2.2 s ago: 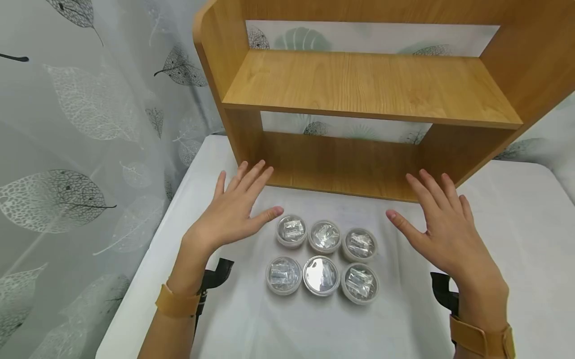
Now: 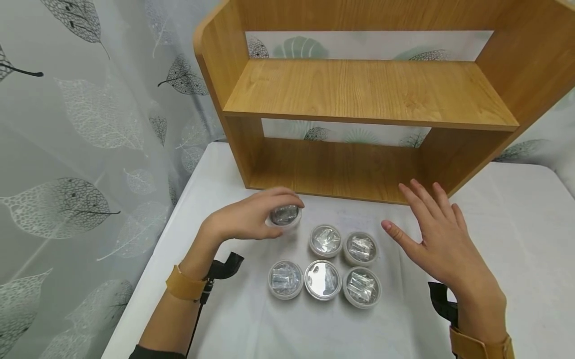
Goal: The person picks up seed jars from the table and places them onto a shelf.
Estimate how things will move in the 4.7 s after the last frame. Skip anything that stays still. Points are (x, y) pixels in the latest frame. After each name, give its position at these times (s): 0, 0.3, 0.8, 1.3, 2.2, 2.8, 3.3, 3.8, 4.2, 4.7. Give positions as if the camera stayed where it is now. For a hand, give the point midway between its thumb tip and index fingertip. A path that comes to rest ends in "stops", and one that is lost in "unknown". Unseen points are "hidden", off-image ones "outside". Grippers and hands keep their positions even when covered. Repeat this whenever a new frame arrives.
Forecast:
clear seed jar with red label: (285, 216) (275, 184) (273, 111) (284, 71) (282, 65) (274, 65) stops
left hand: (295, 221) (287, 189) (286, 114) (298, 70) (298, 52) (289, 53) (301, 70) (301, 151) (291, 187) (289, 200)

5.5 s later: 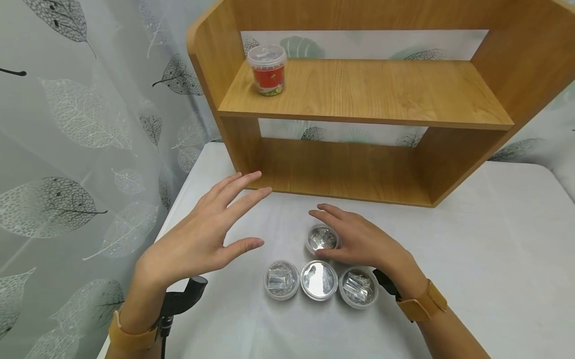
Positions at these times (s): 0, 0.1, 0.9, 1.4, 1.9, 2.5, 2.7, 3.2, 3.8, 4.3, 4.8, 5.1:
clear seed jar with red and black label: (322, 240) (322, 240) (318, 233) (332, 161) (344, 65) (353, 65) stops
right hand: (316, 234) (314, 237) (314, 233) (327, 161) (341, 53) (350, 47) (349, 48) (362, 42) (396, 115) (406, 186) (406, 219) (408, 218)

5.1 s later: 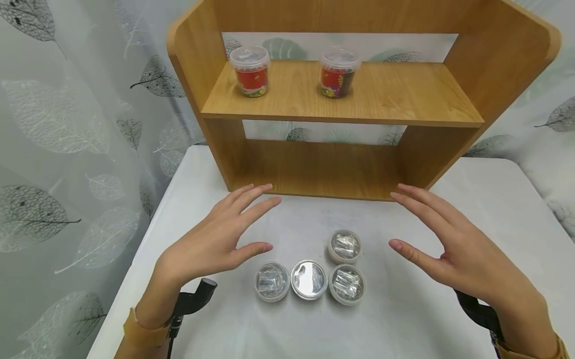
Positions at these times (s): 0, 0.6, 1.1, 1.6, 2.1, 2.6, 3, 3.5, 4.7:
clear seed jar with yellow label: (344, 246) (344, 246) (344, 246) (346, 247) (349, 224) (389, 153) (425, 88) (424, 69) (432, 73)
left hand: (279, 225) (334, 230) (347, 246) (351, 252) (354, 228) (396, 158) (432, 90) (441, 58) (452, 73)

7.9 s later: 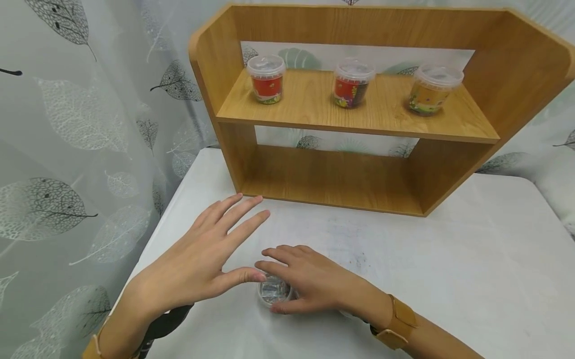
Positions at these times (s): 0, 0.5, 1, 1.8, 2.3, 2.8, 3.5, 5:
clear seed jar with red label: (275, 290) (278, 288) (278, 288) (287, 202) (277, 161) (269, 162) (269, 166) (272, 167)
right hand: (265, 288) (271, 290) (273, 291) (282, 204) (272, 160) (265, 158) (265, 164) (353, 228)

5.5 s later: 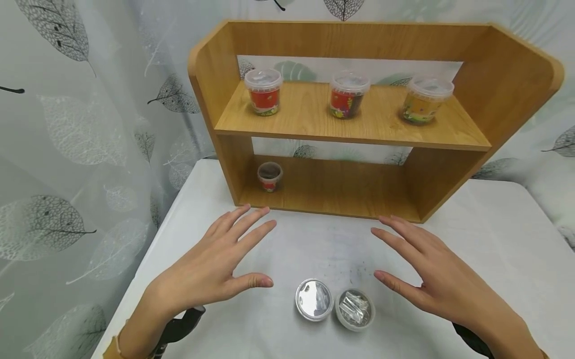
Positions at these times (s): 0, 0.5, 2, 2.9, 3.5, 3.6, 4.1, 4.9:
clear seed jar with shiny lid and orange label: (314, 300) (314, 300) (316, 300) (312, 249) (321, 181) (322, 176) (323, 169) (320, 177)
left hand: (276, 253) (285, 260) (319, 309) (316, 257) (326, 185) (327, 178) (331, 169) (328, 174)
right hand: (377, 255) (381, 252) (390, 261) (396, 259) (398, 258) (399, 258) (395, 255) unknown

